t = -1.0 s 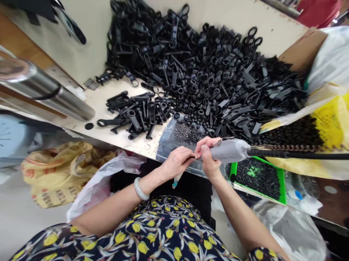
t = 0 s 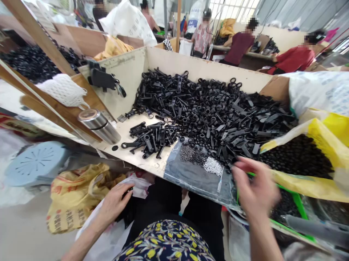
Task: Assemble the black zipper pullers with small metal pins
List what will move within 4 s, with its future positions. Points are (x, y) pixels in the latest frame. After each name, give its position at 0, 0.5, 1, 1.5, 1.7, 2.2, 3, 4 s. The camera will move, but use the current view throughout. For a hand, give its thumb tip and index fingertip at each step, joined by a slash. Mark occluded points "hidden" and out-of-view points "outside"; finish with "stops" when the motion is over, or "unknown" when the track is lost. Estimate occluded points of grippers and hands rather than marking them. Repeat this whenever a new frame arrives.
black ring-ended zipper puller body: hidden hidden (188, 137) (187, 138) (187, 140) (195, 141) (208, 144) (175, 148)
left hand: (133, 190)/(136, 186) (169, 154)/(174, 152) (185, 143)/(186, 146) (185, 142)/(186, 144) (184, 142)/(185, 143) (195, 141)/(195, 142) (198, 144)/(206, 143) (170, 161)/(180, 158)

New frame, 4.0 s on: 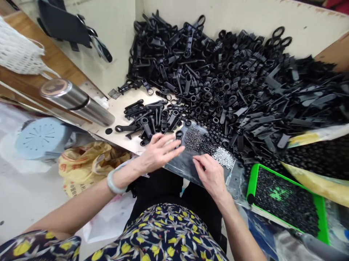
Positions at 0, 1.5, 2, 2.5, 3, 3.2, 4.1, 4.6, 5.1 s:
black ring-ended zipper puller body: (179, 136) hidden (179, 149) stops
small metal pin: hidden hidden hidden (196, 156) (187, 165) (187, 165) (190, 168) stops
left hand: (173, 151)/(184, 149) (193, 151)/(189, 154) (185, 160)/(186, 162) (186, 163)/(184, 167) (188, 164)/(186, 167) (189, 165)/(186, 168) (193, 168)/(191, 172) stops
right hand: (196, 159)/(193, 159) (206, 160)/(201, 158) (200, 159)/(198, 158) (198, 157)/(197, 158) (191, 165)/(189, 165) (191, 166)/(189, 165) (194, 172)/(191, 170) stops

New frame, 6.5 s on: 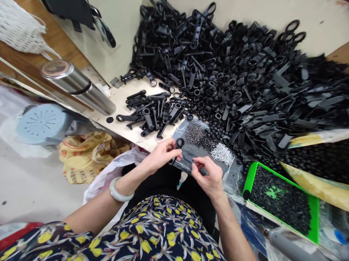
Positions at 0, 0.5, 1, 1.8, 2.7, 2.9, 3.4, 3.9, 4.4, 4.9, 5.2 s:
black ring-ended zipper puller body: (177, 149) (183, 163) (184, 163) (184, 163) (183, 162) (183, 162) (184, 160) (187, 153) stops
flat black puller cover plate: hidden hidden hidden hidden hidden hidden hidden (237, 141) (237, 141) (243, 136) (234, 142)
small metal pin: (193, 159) (186, 165) hidden hidden hidden hidden hidden hidden hidden hidden hidden
left hand: (183, 152)/(178, 151) (189, 170)/(190, 164) (188, 172)/(190, 166) (186, 172)/(189, 167) (185, 174)/(187, 166) (183, 176)/(186, 165) (193, 166)/(190, 164) (188, 162)/(193, 150) (189, 163)/(193, 151) stops
right hand: (195, 165)/(193, 162) (189, 169)/(187, 166) (188, 169)/(185, 165) (187, 167)/(186, 167) (188, 171)/(184, 171) (188, 177)/(182, 174) (235, 141)/(236, 145) (243, 143)/(242, 146) (238, 147)/(237, 148) (250, 141)/(250, 139) (238, 150)/(236, 151)

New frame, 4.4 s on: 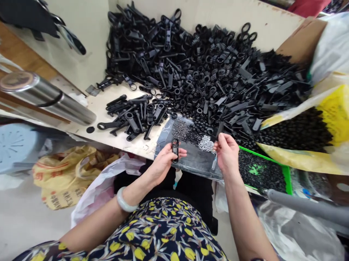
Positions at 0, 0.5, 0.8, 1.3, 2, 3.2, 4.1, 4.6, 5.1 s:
black ring-ended zipper puller body: (175, 149) (175, 151) (176, 149) (179, 153) (177, 155) (172, 154) (176, 155) (176, 155) (179, 157)
flat black puller cover plate: (220, 130) (225, 126) (218, 132) (182, 160) (179, 162) (173, 160) (180, 157) (180, 157) hidden
small black plastic cap: hidden hidden hidden hidden hidden hidden hidden (194, 122) (190, 154)
left hand: (178, 156)/(181, 145) (181, 155)/(181, 145) (181, 156)/(182, 144) (185, 154)/(183, 146) (180, 152)/(183, 150) (176, 149)/(178, 150) (183, 133)/(187, 133) (192, 125)/(194, 124) (186, 156)/(189, 150)
right hand: (219, 134)/(219, 136) (229, 127)/(229, 126) (219, 136)/(218, 138) (186, 158)/(184, 159) (181, 163)/(181, 163) (184, 164)/(186, 162) (186, 162)/(181, 156) (200, 158)/(198, 149) (203, 151)/(204, 152)

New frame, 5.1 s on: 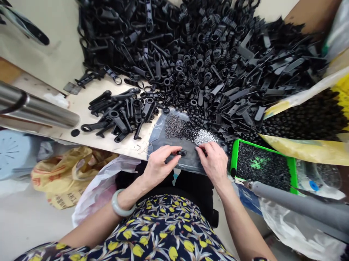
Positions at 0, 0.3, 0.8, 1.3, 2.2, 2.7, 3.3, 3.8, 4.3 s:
grey electric screwdriver: (303, 206) (303, 206) (303, 206) (303, 206) (303, 206) (303, 206) (331, 200) (224, 154) (220, 147)
black ring-ended zipper puller body: (176, 154) (179, 156) (180, 155) (181, 154) (183, 155) (185, 153) (186, 152) stops
left hand: (179, 156)/(182, 149) (183, 156)/(186, 153) (186, 155)/(186, 153) (187, 155)/(187, 152) (185, 153)/(186, 152) (184, 153)/(187, 151) (185, 153)/(186, 154) (184, 153)/(185, 155) (184, 152)/(184, 156)
right hand: (198, 147)/(199, 148) (198, 146)/(199, 147) (198, 145)/(199, 146) (195, 145)/(196, 146) (189, 152)/(187, 152) (191, 162)/(187, 155) (268, 173)/(282, 160) (197, 140)/(208, 137) (192, 139)/(203, 138)

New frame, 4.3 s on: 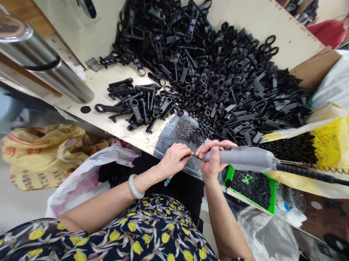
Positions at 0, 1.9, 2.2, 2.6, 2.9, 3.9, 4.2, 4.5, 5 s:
grey electric screwdriver: (242, 157) (286, 219) stops
small metal pin: hidden hidden hidden hidden (186, 144) (184, 152) (182, 154) stops
left hand: (192, 156)/(191, 159) (114, 171)/(117, 167) (142, 148)/(144, 145) (180, 140)/(179, 140) (176, 140)/(176, 142) (185, 153)/(184, 156) (185, 155)/(183, 159) stops

